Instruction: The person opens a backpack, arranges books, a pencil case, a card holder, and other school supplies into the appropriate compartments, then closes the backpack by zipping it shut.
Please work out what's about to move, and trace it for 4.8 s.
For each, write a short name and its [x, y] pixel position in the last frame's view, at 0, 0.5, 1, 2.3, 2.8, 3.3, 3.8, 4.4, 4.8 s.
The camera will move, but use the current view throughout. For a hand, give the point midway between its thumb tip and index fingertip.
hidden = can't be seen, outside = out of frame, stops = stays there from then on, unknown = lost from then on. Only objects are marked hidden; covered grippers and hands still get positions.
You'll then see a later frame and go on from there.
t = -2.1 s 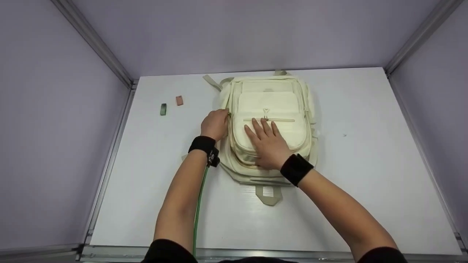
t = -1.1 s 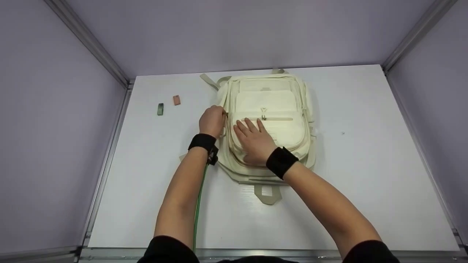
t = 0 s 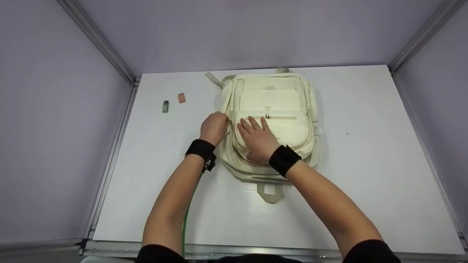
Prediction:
left hand: [229, 121] [230, 131] [230, 132] [230, 138] [233, 150] [235, 156] [235, 155] [235, 156] [242, 164]

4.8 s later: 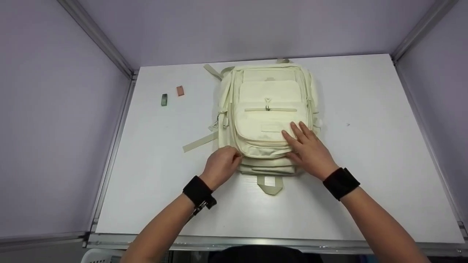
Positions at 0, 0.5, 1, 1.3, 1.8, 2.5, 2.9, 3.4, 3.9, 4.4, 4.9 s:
left hand: [241, 157] [251, 161] [249, 160] [249, 160] [255, 163] [271, 160] [271, 161] [273, 163] [271, 158] [262, 154] [262, 153]

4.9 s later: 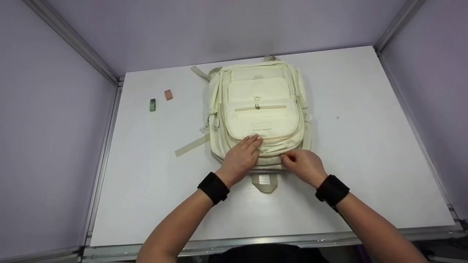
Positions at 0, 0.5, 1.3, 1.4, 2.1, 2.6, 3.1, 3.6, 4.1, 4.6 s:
left hand: [254, 152] [255, 152] [291, 144] [291, 143] [288, 145] [287, 145] [299, 138] [298, 133] stops
right hand: [284, 161] [296, 155] [296, 151] [296, 151] [305, 144] [307, 132] [307, 132] [307, 132] [308, 126] [307, 115]

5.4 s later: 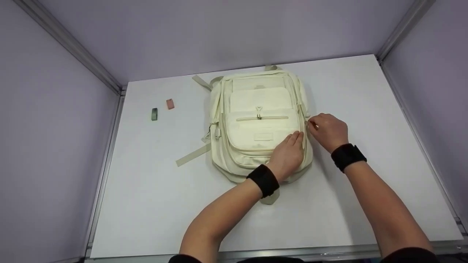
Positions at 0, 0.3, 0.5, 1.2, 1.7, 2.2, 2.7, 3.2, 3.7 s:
left hand: [299, 144] [298, 143] [298, 144] [299, 143] [300, 143] [286, 138] [282, 137] [281, 137] unknown
right hand: [309, 122] [308, 119] [308, 116] [304, 105] [304, 105] [300, 106] [298, 111] [301, 112] unknown

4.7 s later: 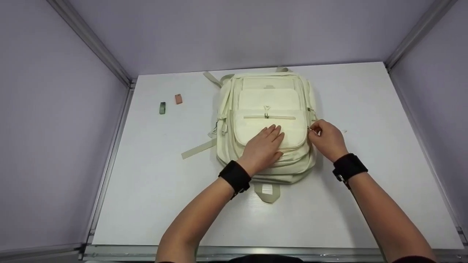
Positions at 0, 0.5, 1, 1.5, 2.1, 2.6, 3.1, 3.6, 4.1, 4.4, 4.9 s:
right hand: [310, 130] [310, 133] [308, 145] [297, 153] [298, 153] [294, 154] [270, 155] [262, 153] [263, 150] [265, 144] [266, 146]

